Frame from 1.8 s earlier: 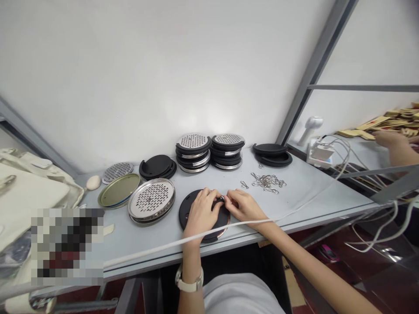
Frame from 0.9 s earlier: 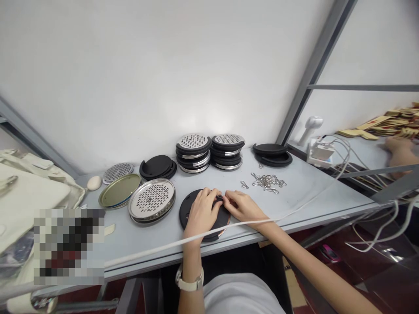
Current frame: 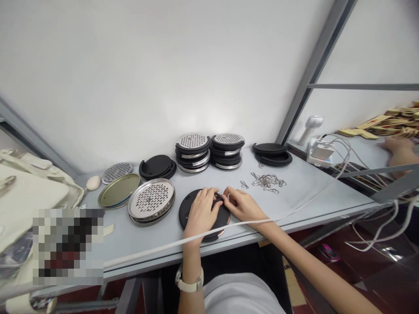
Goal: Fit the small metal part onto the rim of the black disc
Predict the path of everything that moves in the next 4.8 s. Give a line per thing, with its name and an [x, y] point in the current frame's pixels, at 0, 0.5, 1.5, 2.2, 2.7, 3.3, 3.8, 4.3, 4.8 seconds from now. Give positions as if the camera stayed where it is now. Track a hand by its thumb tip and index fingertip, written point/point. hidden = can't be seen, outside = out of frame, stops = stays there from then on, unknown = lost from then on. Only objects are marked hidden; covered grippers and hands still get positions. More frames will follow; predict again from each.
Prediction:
small metal clip: [221, 197] [220, 197] [219, 197] [220, 197] [221, 196] [224, 188] [220, 195] stops
left hand: [220, 201]/[222, 195] [220, 202]/[220, 202] [221, 202]/[220, 203] [219, 202]/[220, 203] [219, 202]/[220, 203] [221, 202]/[220, 202] [221, 201]/[219, 203] [220, 202]/[220, 197] [220, 202]/[221, 197]

